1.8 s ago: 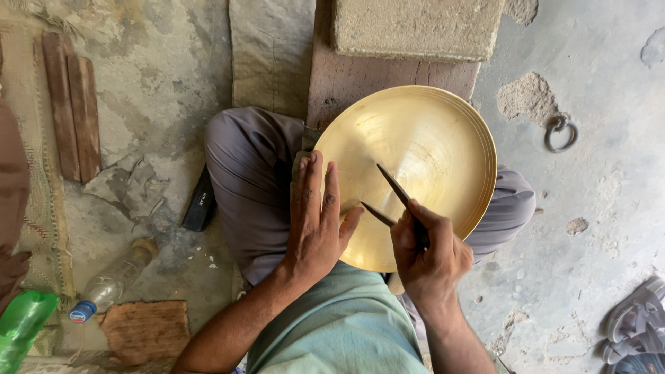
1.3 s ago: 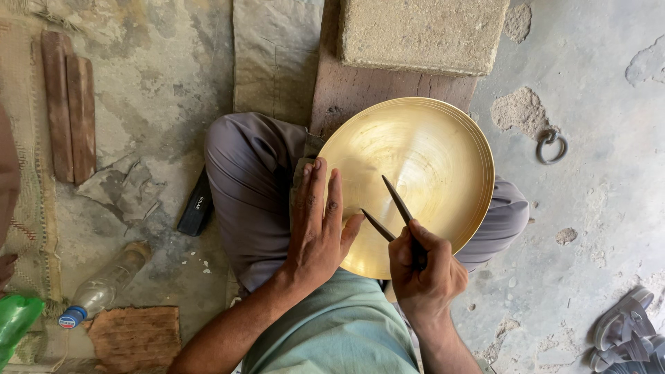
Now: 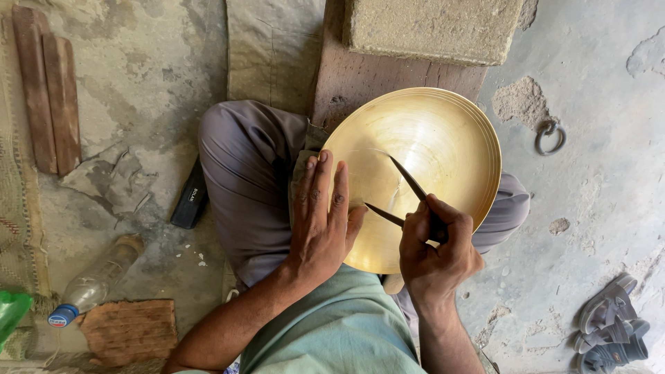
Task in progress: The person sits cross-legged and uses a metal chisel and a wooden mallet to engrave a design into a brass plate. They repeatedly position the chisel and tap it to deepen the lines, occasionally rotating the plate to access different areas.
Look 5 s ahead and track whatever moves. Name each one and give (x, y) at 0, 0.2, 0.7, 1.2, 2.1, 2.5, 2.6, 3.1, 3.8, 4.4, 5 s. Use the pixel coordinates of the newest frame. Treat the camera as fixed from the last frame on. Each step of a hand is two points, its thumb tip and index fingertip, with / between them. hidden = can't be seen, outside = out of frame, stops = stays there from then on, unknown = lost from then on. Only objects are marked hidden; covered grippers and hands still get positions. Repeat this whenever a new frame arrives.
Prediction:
large black metal dividers: (419, 210) (423, 217) (419, 224) (415, 229) (474, 250) (504, 259) (498, 253) (488, 244) (548, 265) (514, 256) (509, 260)
left hand: (362, 209)/(340, 165) (361, 210)/(341, 165) (362, 211)/(341, 165) (352, 209)/(339, 167) (330, 213)/(301, 170) (335, 212)/(307, 170) (337, 212)/(309, 170) unknown
right hand: (423, 205)/(435, 202) (432, 212)/(441, 210) (428, 218)/(437, 219) (420, 226)/(432, 224) (497, 261)/(502, 251) (529, 264)/(528, 259) (524, 259)/(525, 255) (510, 245)/(514, 240) (584, 274)/(574, 266) (604, 256)/(563, 270) (591, 257)/(553, 284)

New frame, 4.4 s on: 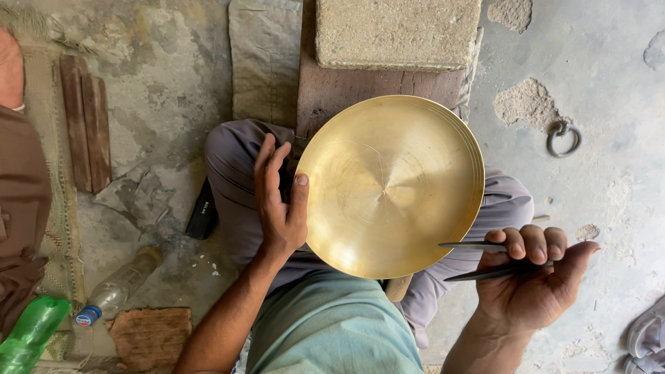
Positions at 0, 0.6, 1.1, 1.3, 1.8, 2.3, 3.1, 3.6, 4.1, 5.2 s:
large black metal dividers: (506, 258) (501, 262) (501, 261) (492, 235) (510, 227) (555, 300) (445, 307) stops
small metal chisel: (539, 218) (539, 218) (539, 218) (539, 218) (539, 218) (539, 218) (552, 238) (558, 233) (572, 241) hidden
left hand: (301, 177)/(286, 147) (300, 177)/(287, 146) (301, 178)/(287, 146) (301, 179)/(288, 147) (300, 176)/(288, 146) (302, 180)/(291, 148) (279, 224)/(264, 197) (279, 223)/(264, 197) (401, 248)/(400, 220) (246, 256)/(238, 243)
right hand: (593, 254)/(546, 269) (579, 256)/(539, 284) (586, 256)/(540, 282) (584, 232)/(534, 257) (613, 240)/(556, 252) (592, 286)/(560, 294) (541, 223)/(545, 236) (550, 219)/(552, 225) (548, 253)/(541, 252) (406, 282)/(422, 260)

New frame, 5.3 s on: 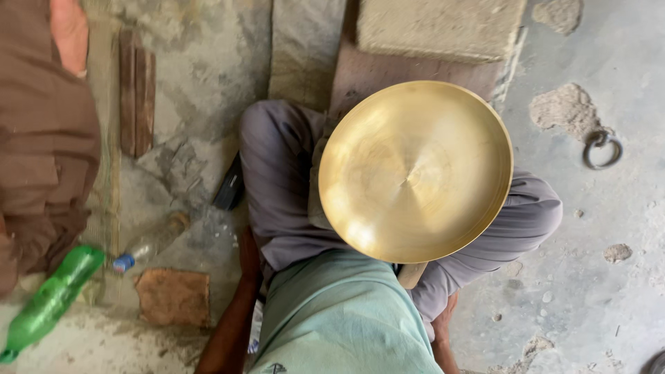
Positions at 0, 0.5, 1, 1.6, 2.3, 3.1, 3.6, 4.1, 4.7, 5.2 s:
small metal chisel: hidden hidden (546, 281) (311, 189) (405, 110) (466, 141) (463, 148) (460, 150) (422, 99) (432, 100)
wooden mallet stick: (410, 275) (410, 275) (410, 275) (410, 275) (461, 259) (537, 225) (502, 212) (516, 214) (527, 221) (549, 187)
left hand: (264, 230)/(257, 212) (251, 231)/(245, 211) (277, 216)/(273, 204) (320, 195)/(319, 183) (430, 129)/(425, 101) (459, 136)/(484, 125) (456, 135)/(474, 128) (453, 132)/(469, 132) (438, 112)/(439, 86) (452, 108)/(442, 83)
right hand: (425, 275)/(443, 256) (436, 286)/(459, 274) (533, 291)/(546, 270) (496, 250)/(508, 234) (454, 266)/(474, 248) (512, 222)/(546, 210) (508, 226)/(542, 201) (502, 221)/(539, 202) (499, 216)/(512, 213) (514, 196)/(543, 184)

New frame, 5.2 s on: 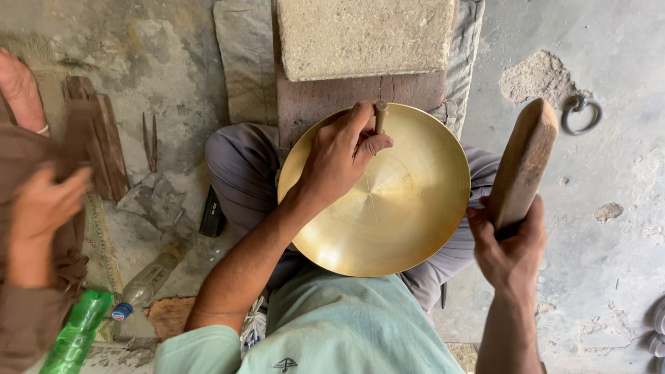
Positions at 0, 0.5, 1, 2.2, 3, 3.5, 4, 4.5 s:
small metal chisel: (379, 122) (388, 129) (389, 127) (370, 121) (371, 127) (336, 135) (252, 205) (231, 194)
wooden mallet stick: (516, 182) (544, 109) (546, 110) (529, 106) (503, 86) (499, 146) (490, 207) (515, 242)
left hand: (392, 138)/(379, 113) (398, 144)/(383, 126) (397, 145)/(385, 120) (384, 141)/(367, 122) (384, 143)/(367, 132) (356, 149)/(343, 139) (272, 211)/(261, 198) (239, 200)/(229, 189)
right hand: (474, 209)/(503, 192) (527, 106)/(523, 80) (536, 113)/(529, 82) (552, 130)/(553, 91) (523, 100)/(510, 71) (504, 152)/(504, 118) (458, 205)/(474, 195) (493, 230)/(505, 229)

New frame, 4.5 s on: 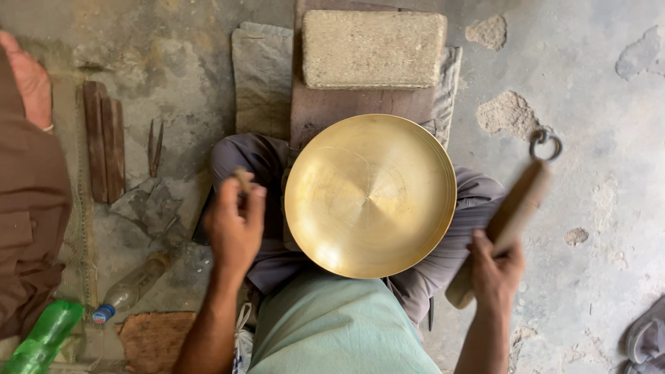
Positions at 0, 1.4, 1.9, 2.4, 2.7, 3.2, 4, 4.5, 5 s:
round brass plate: (370, 196) (370, 196) (366, 195) (365, 197) (353, 220) (331, 213) (328, 214) stops
small metal dividers: (155, 151) (349, 239) (419, 225) (445, 211) (441, 137) (432, 119) (426, 120) (413, 112) (418, 123)
left hand: (252, 189)/(242, 180) (308, 286)/(308, 271) (315, 236)/(314, 220) (279, 210)/(273, 189) (274, 203)/(275, 182) (256, 182)/(260, 160) stops
right hand: (479, 232)/(489, 233) (337, 291)/(348, 247) (414, 242)/(418, 219) (432, 222)/(436, 202) (432, 140)/(428, 130) (421, 113)/(423, 109) (414, 126)/(420, 119) (405, 99)/(402, 97) (423, 129)/(436, 131)

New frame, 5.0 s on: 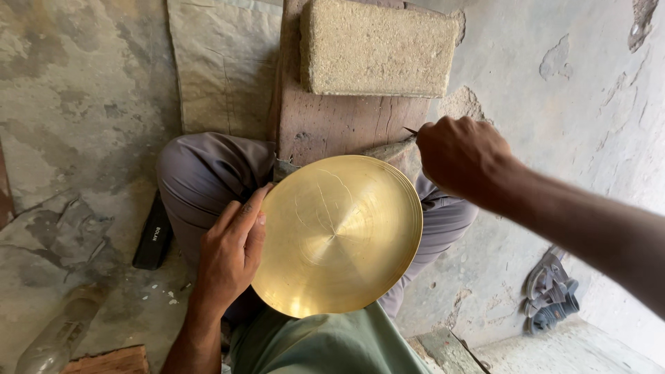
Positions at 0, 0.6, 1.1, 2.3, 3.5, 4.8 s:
round brass plate: (336, 236) (339, 237) (341, 242) (370, 234) stops
small metal dividers: (421, 134) (432, 131) (411, 145) (420, 326) outside (406, 335)
left hand: (262, 215)/(265, 187) (264, 216)/(268, 188) (266, 221)/(270, 192) (396, 336)/(385, 322) outside (393, 345)/(392, 330)
right hand: (436, 146)/(446, 147) (439, 132)/(452, 144) (413, 158)/(424, 163) (421, 330)/(437, 319) outside/(410, 365) (413, 342)/(411, 330)

